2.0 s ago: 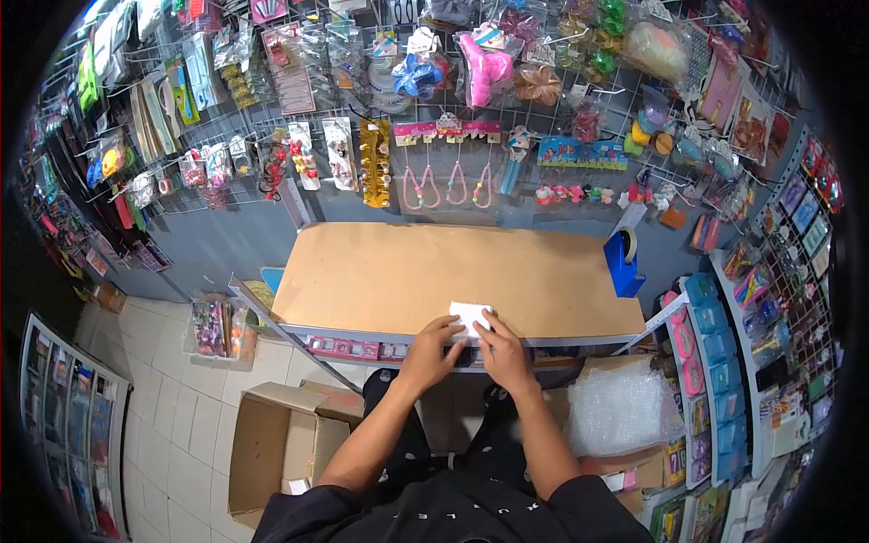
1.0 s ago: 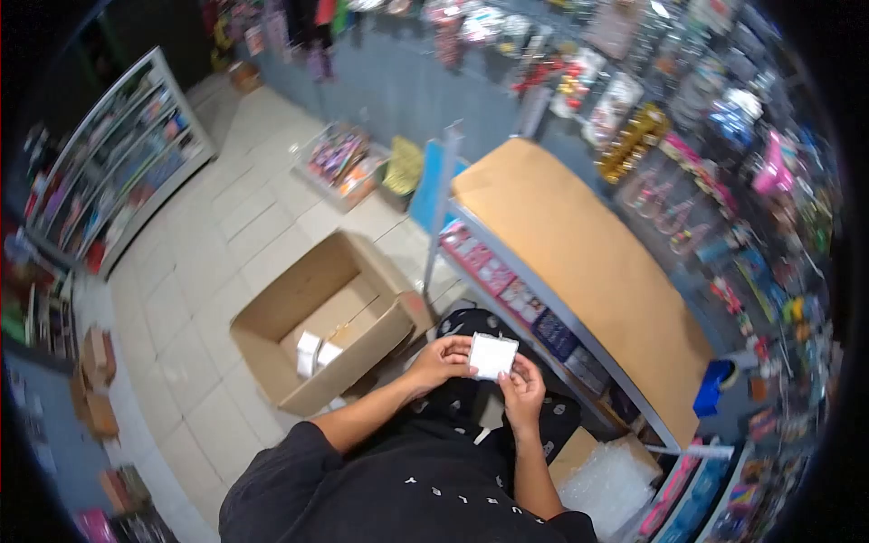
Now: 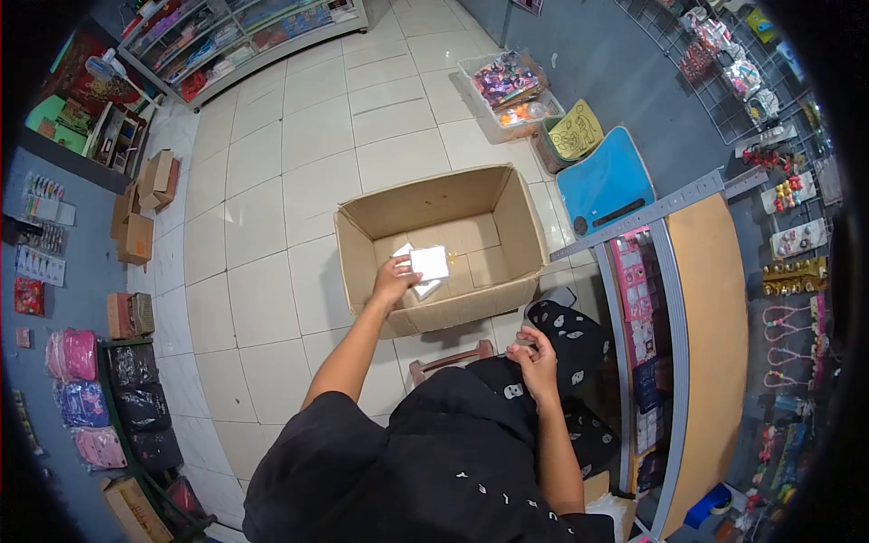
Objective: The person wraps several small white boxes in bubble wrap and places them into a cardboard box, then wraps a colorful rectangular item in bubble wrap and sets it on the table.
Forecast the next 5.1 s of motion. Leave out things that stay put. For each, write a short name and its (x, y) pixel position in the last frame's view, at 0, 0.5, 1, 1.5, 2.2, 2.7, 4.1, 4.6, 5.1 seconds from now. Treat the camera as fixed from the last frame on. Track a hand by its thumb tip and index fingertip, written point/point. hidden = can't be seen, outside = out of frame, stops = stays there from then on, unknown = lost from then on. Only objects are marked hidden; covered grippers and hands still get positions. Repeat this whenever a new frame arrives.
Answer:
small white wrapped box: (429, 263) (440, 286) (463, 291) (463, 291) (463, 291) (463, 291) (525, 281) stops
small white wrapped box: (425, 286) (425, 286) (425, 286) (425, 286) (445, 285) (444, 284) (523, 281) (521, 286) hidden
small white wrapped box: (409, 280) (409, 280) (409, 280) (409, 280) (409, 280) (409, 280) (409, 280) (409, 280) (423, 270)
large open cardboard box: (440, 250) (440, 250) (452, 249) (474, 263) (478, 250) stops
left hand: (419, 276)/(408, 258) (434, 288)/(425, 278) (457, 317)/(478, 306) (484, 330)/(492, 315) (467, 304)/(457, 292) (443, 285)/(441, 273) (525, 295)/(512, 273) (517, 289)/(505, 266) (431, 289)/(409, 272)
right hand: (514, 346)/(521, 329) (515, 345)/(520, 329) (513, 346)/(519, 329) (515, 346)/(519, 329) (507, 339)/(510, 324) (504, 328)/(503, 313) (527, 328)/(530, 313) (553, 312)/(558, 303) (550, 309)/(554, 300)

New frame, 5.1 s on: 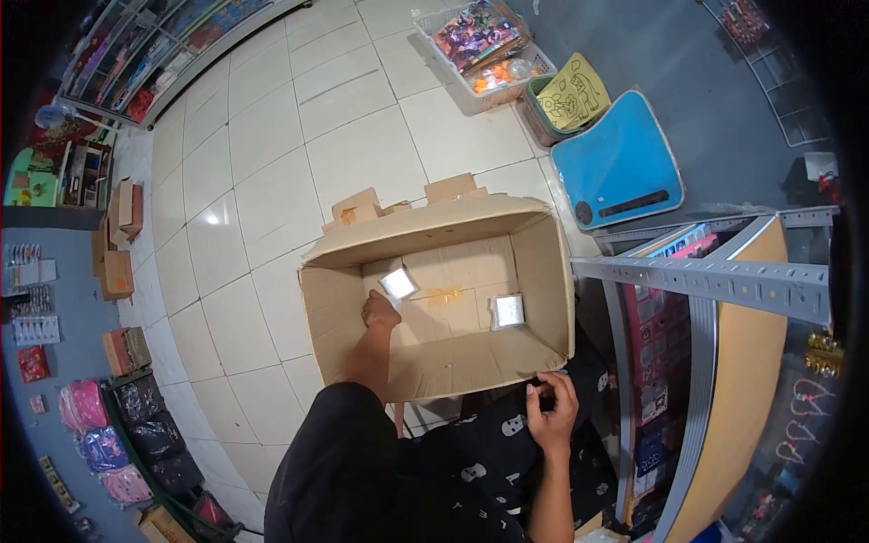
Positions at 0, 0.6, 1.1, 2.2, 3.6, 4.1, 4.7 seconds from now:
small white wrapped box: (395, 296) (408, 277) (479, 262) (498, 281) hidden hidden hidden
small white wrapped box: (398, 284) (412, 280) (483, 267) hidden hidden hidden hidden
left hand: (401, 317)/(374, 298) (416, 295)/(401, 264) (481, 284)/(479, 256) (468, 301)/(444, 291) (635, 421)/(657, 404) (725, 464)/(739, 442) (726, 466)/(739, 445)
right hand: (532, 388)/(539, 376) (532, 387)/(540, 376) (531, 387)/(539, 374) (527, 388)/(536, 371) (645, 505)/(650, 502) (704, 507)/(711, 503) (702, 509)/(706, 503)

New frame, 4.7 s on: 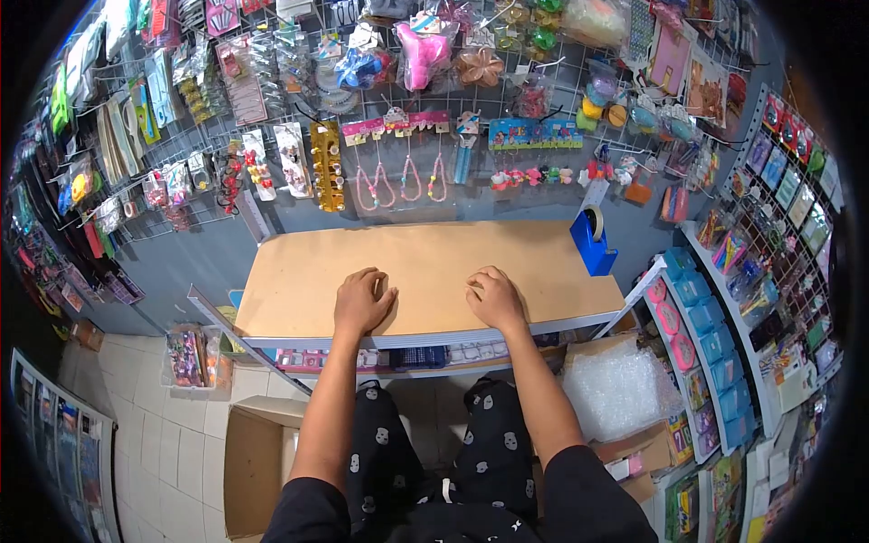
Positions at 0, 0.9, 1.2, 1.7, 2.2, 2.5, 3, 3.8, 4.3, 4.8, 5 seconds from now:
bubble wrap sheet: (619, 390) (619, 390) (619, 390) (618, 396) (621, 394) (621, 391) (615, 394) (624, 383) (475, 424) (442, 377) (439, 333)
left hand: (394, 290)/(383, 278) (393, 290)/(384, 278) (392, 289)/(383, 276) (391, 288)/(383, 275) (553, 425)/(561, 407) (572, 428)/(576, 404) (569, 424)/(572, 405) (572, 382)/(587, 369) (482, 425)/(489, 418) (383, 352)/(385, 352) (370, 306)/(371, 307)
right hand: (470, 290)/(472, 284) (476, 294)/(478, 296) (506, 380)/(509, 376) (573, 403)/(600, 378) (607, 391)/(607, 387) (607, 394)/(608, 390) (646, 379)/(642, 381) (624, 384)/(627, 372) (529, 399)/(539, 365) (504, 356)/(508, 339) (503, 294)/(504, 274)

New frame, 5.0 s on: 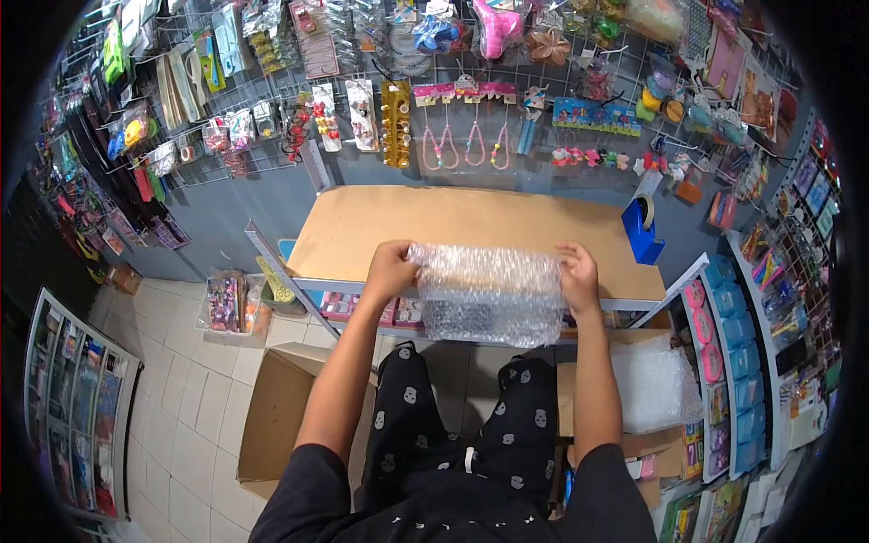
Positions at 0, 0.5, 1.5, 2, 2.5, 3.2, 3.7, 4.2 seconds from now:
bubble wrap sheet: (489, 292) (491, 256) (486, 249) stops
left hand: (427, 257)/(427, 258) (445, 249)/(436, 238) (448, 258)/(439, 228) (452, 257)/(441, 227) (443, 250)/(439, 228) stops
right hand: (554, 263)/(557, 244) (537, 243)/(548, 242) (511, 263)/(521, 233) (546, 252)/(557, 243) (536, 421)/(538, 416) (598, 492)/(604, 486) (606, 480)/(605, 483) (595, 465)/(600, 465)

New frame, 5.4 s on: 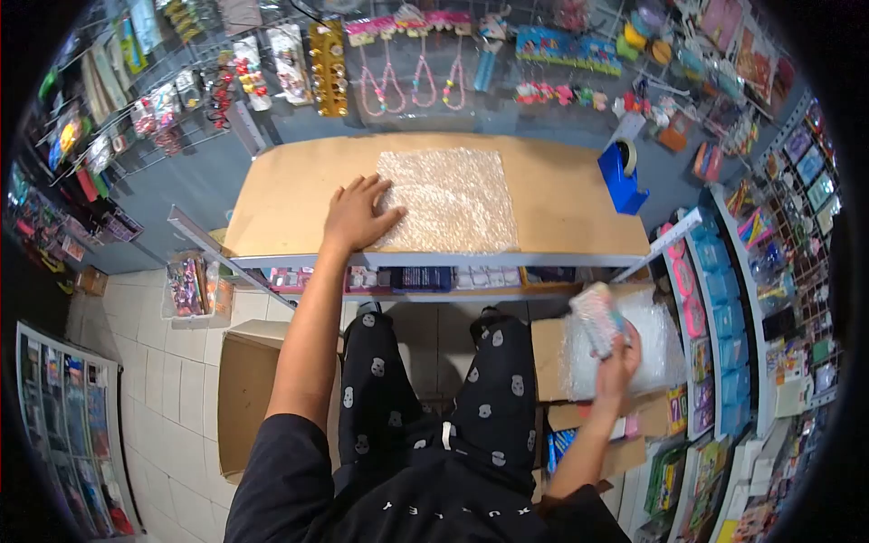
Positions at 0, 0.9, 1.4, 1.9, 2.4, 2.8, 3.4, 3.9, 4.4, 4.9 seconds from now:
colorful rectangular pack: (599, 319) (444, 191) (435, 195) (437, 196) (439, 198) (442, 198) (441, 197) (439, 197) (444, 196) (448, 196)
right hand: (618, 336)/(622, 320) (452, 200)/(465, 179) (445, 220)/(467, 200) (451, 225)/(469, 206) (464, 213)/(463, 203) (459, 226)/(470, 206) (459, 223)/(469, 203) (459, 222)/(468, 204) (464, 215)/(470, 204) (490, 174)/(504, 165)

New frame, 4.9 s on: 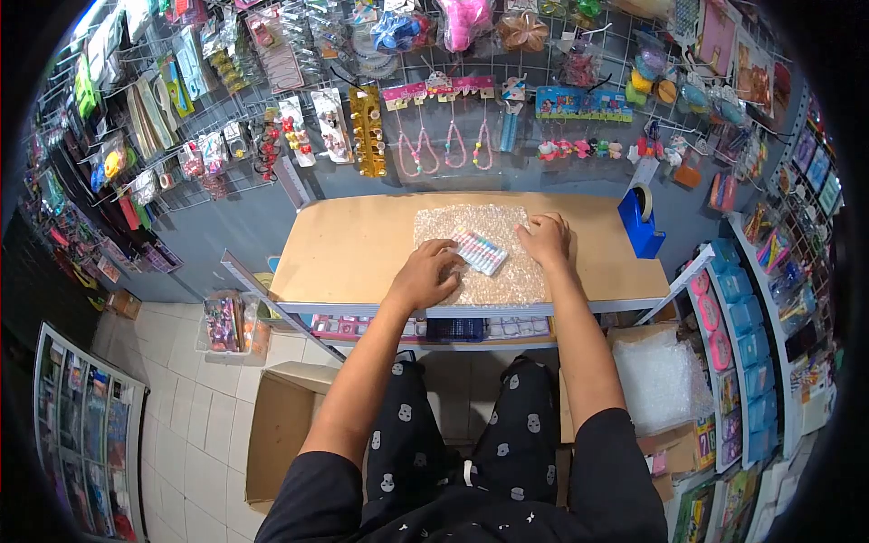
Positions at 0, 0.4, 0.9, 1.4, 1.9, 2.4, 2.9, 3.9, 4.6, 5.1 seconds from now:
bubble wrap sheet: (478, 254) (477, 253) (474, 258) (466, 258) (464, 257) (464, 256) (462, 256) (460, 257) (459, 256) (464, 247)
left hand: (455, 278)/(459, 262) (453, 278)/(461, 259) (454, 279)/(462, 259) (454, 276)/(448, 256) (451, 280)/(456, 265) (449, 283)/(452, 275) (452, 279)/(449, 272) (448, 290)/(451, 275) (417, 294)/(421, 287) (456, 246)/(455, 240)
right hand: (518, 229)/(530, 220) (521, 226)/(527, 225) (496, 234)/(501, 230) (482, 268)/(482, 256) (481, 271)/(481, 258) (481, 272)/(487, 266) (482, 272)/(482, 263) (482, 272)/(478, 264) (482, 279)/(469, 273) (487, 275)/(474, 264)

